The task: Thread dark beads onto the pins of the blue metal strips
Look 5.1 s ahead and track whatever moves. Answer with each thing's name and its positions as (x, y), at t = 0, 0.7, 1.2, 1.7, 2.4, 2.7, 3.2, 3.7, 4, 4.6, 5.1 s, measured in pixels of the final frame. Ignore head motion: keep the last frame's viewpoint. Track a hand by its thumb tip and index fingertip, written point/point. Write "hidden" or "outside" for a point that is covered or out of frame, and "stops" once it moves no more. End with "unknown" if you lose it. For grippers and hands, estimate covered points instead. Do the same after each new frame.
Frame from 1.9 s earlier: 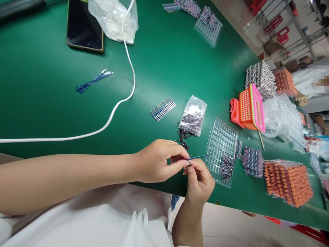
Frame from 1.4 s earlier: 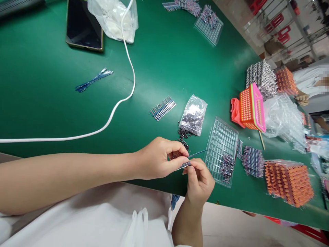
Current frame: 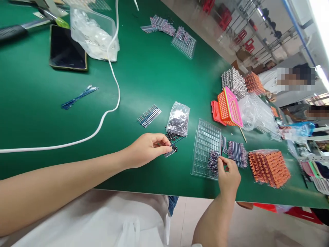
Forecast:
blue metal strips with pins: (170, 150) (168, 149) (169, 150) (168, 150) (168, 151) (174, 159) (176, 157) (176, 158) (177, 161) (177, 162) (176, 159)
left hand: (174, 149)/(168, 151) (172, 147)/(169, 148) (173, 148)/(169, 150) (172, 147)/(169, 149) (172, 148)/(169, 151) (173, 160)/(173, 161) (174, 160)/(173, 161) (174, 160)/(174, 162) (175, 162)/(175, 163) (174, 163)/(175, 165) (177, 159)/(173, 160)
right hand: (220, 159)/(219, 158) (178, 158)/(174, 152) (179, 160)/(174, 154) (178, 162)/(173, 154) (175, 155)/(173, 156) (179, 160)/(177, 161) (181, 158)/(180, 158) stops

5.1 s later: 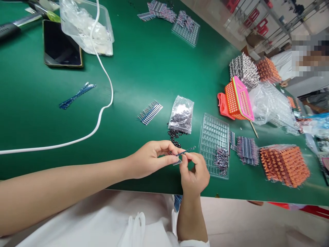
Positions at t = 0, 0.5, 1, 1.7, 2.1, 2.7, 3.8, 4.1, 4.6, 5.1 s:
blue metal strips with pins: (178, 158) (177, 156) (177, 157) (177, 157) (176, 159) (174, 161) stops
right hand: (185, 157)/(184, 157) (185, 160)/(184, 161) (184, 159)/(183, 161) (182, 160)/(181, 160) (181, 160)/(181, 160) stops

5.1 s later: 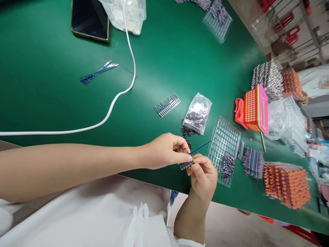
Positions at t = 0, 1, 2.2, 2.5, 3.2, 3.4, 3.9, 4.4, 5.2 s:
left hand: (193, 160)/(188, 159) (191, 159)/(187, 159) (191, 163)/(185, 164) (191, 162)/(184, 164) (189, 163)/(183, 165) (189, 162)/(184, 163) (192, 161)/(185, 160) (192, 156)/(186, 154) (191, 163)/(186, 162)

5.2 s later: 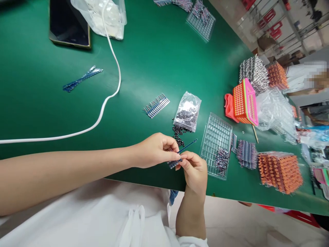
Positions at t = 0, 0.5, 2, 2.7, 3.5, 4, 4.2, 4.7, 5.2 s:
blue metal strips with pins: (176, 162) (174, 162) (178, 153) (179, 158) (179, 141) (177, 142) (177, 142) (176, 142) (179, 148)
left hand: (181, 159)/(177, 158) (182, 159)/(176, 160) (180, 155)/(184, 149) (181, 157)/(177, 161) (181, 139)/(175, 140) (180, 139)/(175, 139) (180, 139)/(175, 140) (180, 140)/(175, 140) (181, 148)/(179, 149)
right hand: (181, 160)/(180, 158) (179, 160)/(178, 160) (183, 157)/(181, 155) (183, 159)/(181, 158) (230, 157)/(228, 156) (189, 155)/(186, 149) (188, 154)/(185, 147) (185, 151)/(182, 146) (187, 154)/(184, 155)

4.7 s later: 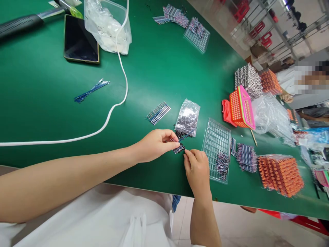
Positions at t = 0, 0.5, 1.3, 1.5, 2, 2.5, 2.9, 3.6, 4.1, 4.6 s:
blue metal strips with pins: (178, 148) (181, 153) (185, 158) (186, 158) (187, 162) (187, 165) (186, 162) stops
left hand: (182, 145)/(178, 146) (184, 152)/(181, 153) (186, 158)/(183, 160) (187, 159)/(184, 159) (185, 161)/(186, 164) (183, 164)/(186, 167) (184, 163)/(184, 164) (186, 159)/(182, 159) (185, 160)/(183, 160) (185, 161)/(183, 161)
right hand: (187, 155)/(184, 151) (189, 158)/(186, 160) (190, 159)/(189, 157) (190, 160)/(190, 159) (190, 161)/(191, 159) (191, 161)/(192, 161) (190, 161)/(190, 159) stops

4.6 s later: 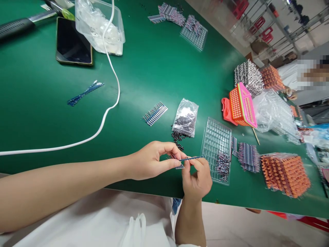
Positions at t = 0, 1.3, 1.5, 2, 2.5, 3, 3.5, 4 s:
left hand: (181, 163)/(179, 164) (179, 161)/(179, 163) (180, 161)/(180, 161) (183, 157)/(180, 156) stops

